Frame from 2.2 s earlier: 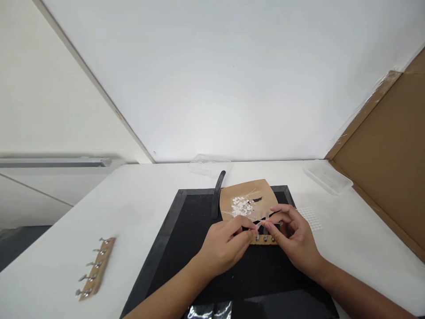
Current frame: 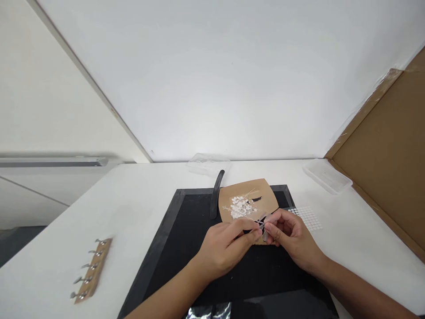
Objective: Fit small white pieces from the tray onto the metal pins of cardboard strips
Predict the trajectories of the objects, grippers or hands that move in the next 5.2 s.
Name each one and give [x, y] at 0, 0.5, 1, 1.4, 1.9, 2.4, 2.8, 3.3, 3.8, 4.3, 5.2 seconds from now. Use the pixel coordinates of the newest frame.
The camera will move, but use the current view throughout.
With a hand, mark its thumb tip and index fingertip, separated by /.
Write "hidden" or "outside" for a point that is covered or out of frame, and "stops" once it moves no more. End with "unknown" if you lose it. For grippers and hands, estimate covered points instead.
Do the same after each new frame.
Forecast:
clear plastic sprue of nail tips: [262, 222] [262, 211] [263, 200] [255, 202] [252, 203] [251, 205] [255, 217] [258, 223] [265, 212] [290, 189] [287, 190]
clear artificial nail tip: hidden hidden hidden hidden hidden hidden hidden hidden hidden [258, 229] [264, 261]
left hand: [256, 234]/[259, 234] [253, 235]/[256, 240] [244, 237]/[251, 242] [250, 245]/[263, 243] [242, 232]/[260, 223] [255, 237]/[262, 229] [257, 238]/[258, 235] [257, 237]/[255, 243] [258, 244]/[255, 252] [252, 232]/[255, 236] [262, 258]/[247, 258]
right hand: [265, 226]/[267, 229] [268, 219]/[267, 227] [271, 217]/[271, 219] [267, 223]/[268, 223] [267, 226]/[266, 226] [265, 228]/[262, 226] [263, 230]/[258, 232] [264, 227]/[264, 242] [268, 220]/[270, 235] [292, 191]/[291, 192] [288, 199]/[285, 195]

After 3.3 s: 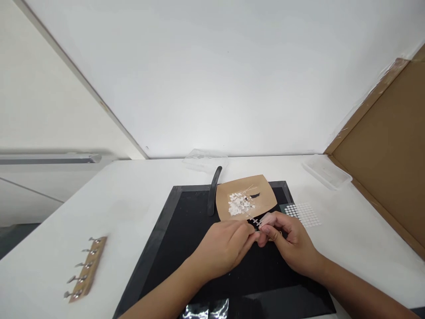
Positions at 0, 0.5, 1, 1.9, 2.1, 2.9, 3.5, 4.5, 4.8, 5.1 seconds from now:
clear plastic sprue of nail tips: [256, 222] [263, 210] [289, 186] [285, 186] stops
clear artificial nail tip: hidden hidden [256, 226] [261, 258] [259, 257] [254, 263] stops
clear artificial nail tip: hidden hidden hidden hidden hidden [252, 232] [256, 232] [269, 213] [274, 204] [276, 201]
left hand: [255, 235]/[253, 240] [255, 242]/[253, 250] [250, 229]/[253, 234] [260, 255]/[245, 255] [260, 260]/[250, 257] [247, 233]/[249, 245] [256, 236]/[250, 242] [219, 194]/[216, 195] [215, 197]/[206, 200] [215, 197]/[210, 202]
right hand: [262, 225]/[262, 239] [266, 217]/[268, 232] [291, 187]/[290, 188] [287, 196]/[284, 192] [284, 199]/[281, 194] [260, 236]/[255, 233] [257, 238]/[253, 236] [274, 214]/[271, 218] [278, 206]/[275, 208] [279, 203]/[276, 205]

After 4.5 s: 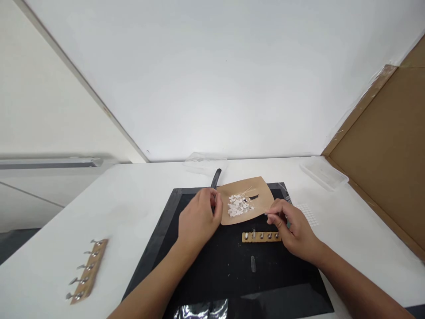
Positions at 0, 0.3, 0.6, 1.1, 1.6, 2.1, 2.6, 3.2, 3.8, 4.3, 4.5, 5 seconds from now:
curved black nail file: [213, 189] [213, 189] [214, 190] [209, 178] [240, 194] [233, 203] [234, 196] stops
clear artificial nail tip: [267, 214] [272, 205] [274, 202] [272, 201] [273, 201] [252, 187] [247, 188] [242, 192] [239, 198] [240, 194] [243, 184] [241, 188]
left hand: [219, 196]/[216, 197] [214, 199]/[206, 202] [214, 199]/[209, 204] [204, 189]/[204, 190] [232, 202]/[230, 201] [235, 205]/[238, 207] [234, 201]/[236, 214] [233, 204]/[238, 205] [232, 204]/[236, 206] [232, 203]/[236, 204] [232, 204]/[236, 204] [233, 204]/[237, 208]
right hand: [271, 214]/[269, 219] [276, 206]/[273, 209] [276, 204]/[274, 206] [274, 203]/[274, 207] [277, 202]/[275, 204] [256, 188]/[256, 192] [251, 188]/[253, 196] [247, 191]/[249, 198] stops

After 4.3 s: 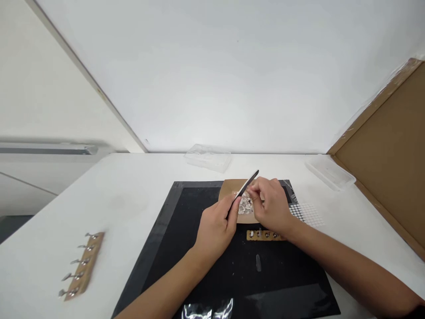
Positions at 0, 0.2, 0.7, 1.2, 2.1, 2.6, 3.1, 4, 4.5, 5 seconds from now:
clear artificial nail tip: [246, 190] [250, 179] [248, 184] [243, 196] [257, 181] [262, 177] [255, 181] [248, 190] [249, 184] [244, 193]
left hand: [238, 200]/[242, 200] [239, 200]/[242, 200] [240, 200]/[243, 204] [239, 200]/[242, 203] [239, 198]/[236, 192] [237, 198]/[239, 197] [239, 199]/[239, 201] [239, 201]/[236, 213] stops
right hand: [251, 186]/[255, 195] [252, 185]/[256, 194] [252, 186]/[255, 195] [249, 191]/[252, 200] [256, 179]/[262, 185] [263, 178]/[265, 182] [260, 180]/[260, 189] [253, 186]/[254, 198] [252, 187]/[254, 198] [250, 190]/[253, 199]

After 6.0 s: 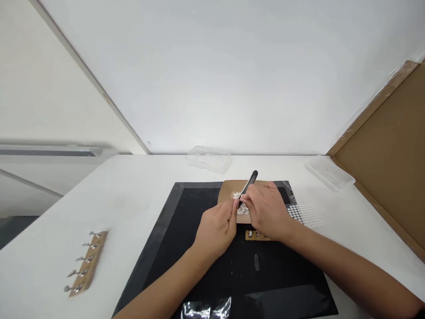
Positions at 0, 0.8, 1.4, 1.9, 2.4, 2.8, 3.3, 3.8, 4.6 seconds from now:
curved black nail file: [244, 192] [212, 192] [206, 201] stops
clear artificial nail tip: [240, 198] [258, 192] [257, 216] [260, 222] [262, 228] [262, 227] [264, 227] [268, 232] [268, 240]
left hand: [236, 202]/[233, 218] [210, 192]/[205, 204] [245, 213]/[251, 216] [260, 221]/[263, 221] [263, 229]/[261, 225] [265, 228]/[256, 229] [250, 218]/[250, 222] [251, 229]/[255, 232] [260, 238]/[269, 234]
right hand: [248, 190]/[251, 200] [262, 192]/[265, 200] [265, 218]/[268, 229] [265, 226]/[267, 239] [260, 230]/[269, 238] [255, 235]/[262, 224] [257, 237]/[266, 224] [262, 245]/[272, 227] [263, 259]/[269, 239]

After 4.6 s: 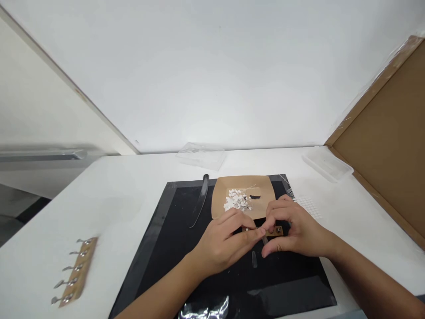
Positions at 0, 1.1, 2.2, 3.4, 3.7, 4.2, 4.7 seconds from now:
clear artificial nail tip: [264, 238] [257, 222] [259, 226] stops
left hand: [256, 236]/[265, 232] [255, 225]/[256, 222] [254, 231]/[260, 226] [251, 228]/[258, 228] [251, 229]/[256, 230] [250, 228]/[256, 228] [248, 226]/[254, 225]
right hand: [260, 259]/[265, 238] [263, 219]/[266, 230] [261, 227]/[263, 233] [260, 228]/[264, 233] [260, 226]/[260, 229] stops

